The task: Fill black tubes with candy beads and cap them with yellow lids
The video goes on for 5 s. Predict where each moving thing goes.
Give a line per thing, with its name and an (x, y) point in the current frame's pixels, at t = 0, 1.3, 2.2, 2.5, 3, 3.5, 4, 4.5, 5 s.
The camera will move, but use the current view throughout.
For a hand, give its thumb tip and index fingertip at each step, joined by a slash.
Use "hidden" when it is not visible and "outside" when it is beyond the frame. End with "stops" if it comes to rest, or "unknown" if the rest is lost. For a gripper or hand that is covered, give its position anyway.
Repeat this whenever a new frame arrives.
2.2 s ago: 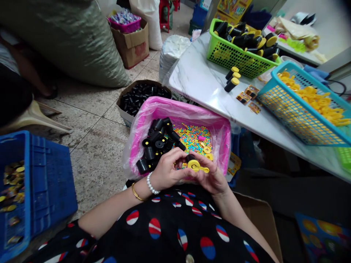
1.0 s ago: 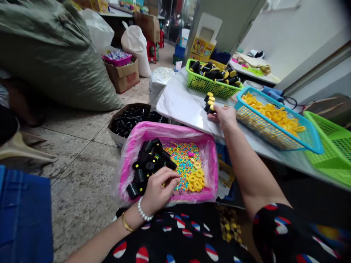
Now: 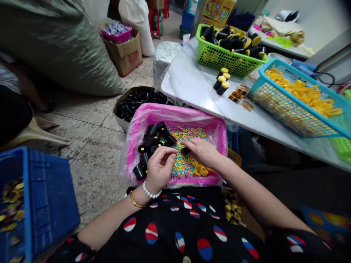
black tube: (185, 150) (181, 154) (191, 156) (192, 153) (189, 160) (188, 162) (186, 161) (184, 163) (183, 165)
yellow lid: hidden hidden hidden hidden hidden hidden (198, 159) (190, 163) (187, 164)
left hand: (175, 155)/(177, 153) (178, 154)/(178, 150) (183, 162)/(183, 154) (183, 162)/(183, 155) (187, 166)/(188, 154) (187, 168)/(191, 156) (188, 167)/(190, 157) (188, 169)/(193, 159) (191, 171)/(193, 159)
right hand: (187, 153)/(181, 147) (184, 158)/(182, 157) (195, 158)/(190, 151) (197, 156)/(192, 148) (191, 163)/(188, 155) (196, 169)/(197, 167) (200, 155)/(201, 156) (194, 157)/(193, 160) (193, 161)/(193, 162)

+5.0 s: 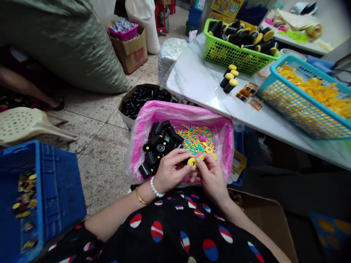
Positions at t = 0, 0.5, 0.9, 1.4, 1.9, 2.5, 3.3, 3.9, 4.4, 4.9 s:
black tube: (188, 163) (191, 163) (193, 169) (195, 171) (192, 171) (190, 171) (185, 167) (187, 160) (190, 161) (189, 166)
yellow lid: (192, 163) (195, 168) (199, 169) (200, 172) (198, 171) (195, 172) (192, 167) (193, 158) (195, 160) (195, 168)
left hand: (195, 170)/(198, 158) (197, 178)/(195, 151) (199, 179)/(202, 163) (199, 179)/(204, 164) (198, 176)/(201, 164) (199, 179)/(199, 166) (195, 174)/(194, 162) (193, 163)/(193, 151) (196, 164)/(196, 153) (193, 161)/(195, 157)
right hand: (198, 160)/(197, 161) (197, 167)/(196, 156) (200, 167)/(196, 164) (200, 171)/(192, 170) (200, 169)/(200, 162) (199, 169)/(202, 167) (194, 164)/(186, 169) (198, 155)/(189, 166) (193, 158)/(190, 162) (202, 161)/(198, 162)

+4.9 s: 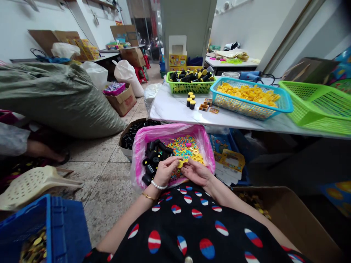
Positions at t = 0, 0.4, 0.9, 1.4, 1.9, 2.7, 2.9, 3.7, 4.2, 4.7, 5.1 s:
black tube: (177, 164) (177, 166) (189, 123) (192, 108) stops
yellow lid: (180, 164) (181, 165) (188, 122) (192, 104) stops
black tube: hidden hidden hidden hidden hidden (181, 162) (181, 158) (180, 165) (177, 165) (175, 167) (172, 164)
yellow lid: hidden hidden hidden hidden hidden hidden hidden (190, 152) (180, 163) (178, 165) (176, 161)
left hand: (180, 161)/(183, 159) (183, 168)/(186, 163) (178, 161)/(175, 152) (172, 157)/(172, 152) (166, 155)/(162, 149) (173, 157)/(172, 153) (180, 163)/(177, 153) (188, 170)/(186, 161) (188, 170)/(185, 161) (188, 172)/(184, 163) (183, 165)/(182, 158)
right hand: (186, 159)/(184, 161) (179, 162)/(180, 168) (187, 121)/(186, 123) (193, 114)/(193, 115) (182, 148)/(183, 150) (185, 164)/(181, 161) (183, 162)/(180, 156) (189, 156)/(189, 152) (180, 160)/(182, 161) (179, 163)/(179, 169) (178, 160)/(178, 163)

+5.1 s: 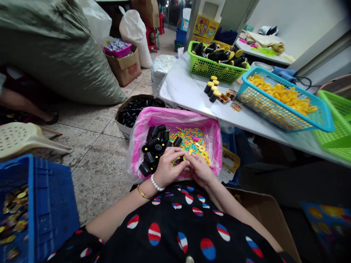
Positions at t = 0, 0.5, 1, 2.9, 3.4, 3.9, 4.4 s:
black tube: (180, 160) (188, 158) (187, 159) (217, 99) (211, 100) stops
yellow lid: (185, 158) (190, 163) (194, 156) (219, 97) (214, 96) stops
black tube: (177, 142) (177, 142) (177, 142) (177, 142) (177, 142) (179, 154) (186, 153)
left hand: (190, 163)/(191, 154) (192, 168)/(190, 154) (192, 166)/(190, 151) (174, 152)/(173, 141) (175, 150)/(175, 143) (173, 149)/(171, 141) (186, 160)/(187, 150)
right hand: (186, 156)/(184, 158) (190, 166)/(190, 151) (196, 156)/(192, 156) (215, 99)/(217, 102) (220, 100)/(218, 103) (180, 157)/(175, 158) (187, 161)/(184, 150)

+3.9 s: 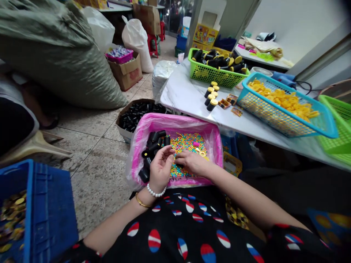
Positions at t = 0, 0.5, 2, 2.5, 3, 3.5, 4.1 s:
black tube: (179, 161) (186, 161) (181, 161) (183, 165) (183, 165) (182, 168) (184, 164)
yellow lid: hidden hidden (196, 156) (191, 171) (190, 164) (188, 167) (188, 168)
left hand: (173, 156)/(171, 148) (187, 168)/(187, 157) (187, 167)/(186, 156) (189, 170)/(191, 160) (189, 171)/(191, 160) (189, 172)/(191, 162) (189, 170)/(189, 157)
right hand: (180, 164)/(175, 164) (187, 169)/(184, 157) (195, 160)/(187, 154) (191, 169)/(187, 162) (192, 160)/(194, 162) (189, 161)/(182, 165) (191, 166)/(186, 161)

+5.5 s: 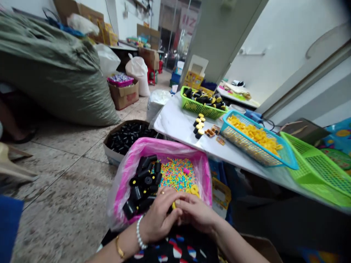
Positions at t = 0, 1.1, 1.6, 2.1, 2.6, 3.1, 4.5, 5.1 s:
black tube: (177, 207) (205, 137) stops
yellow lid: (174, 205) (208, 134) stops
black tube: hidden (164, 172) (165, 180) (175, 192) (177, 194) (173, 190) (173, 200) (172, 202)
left hand: (182, 211)/(187, 192) (169, 215)/(172, 214) (159, 189)/(161, 189) (163, 188)/(162, 182) (179, 201)/(181, 190) (178, 196)/(177, 186) (181, 205)/(183, 194) (183, 212)/(184, 193)
right hand: (177, 200)/(171, 200) (165, 177)/(164, 169) (173, 183)/(164, 177) (179, 194)/(172, 190) (191, 189)/(188, 179) (197, 186)/(196, 186) (177, 199)/(176, 202) (176, 201)/(176, 206)

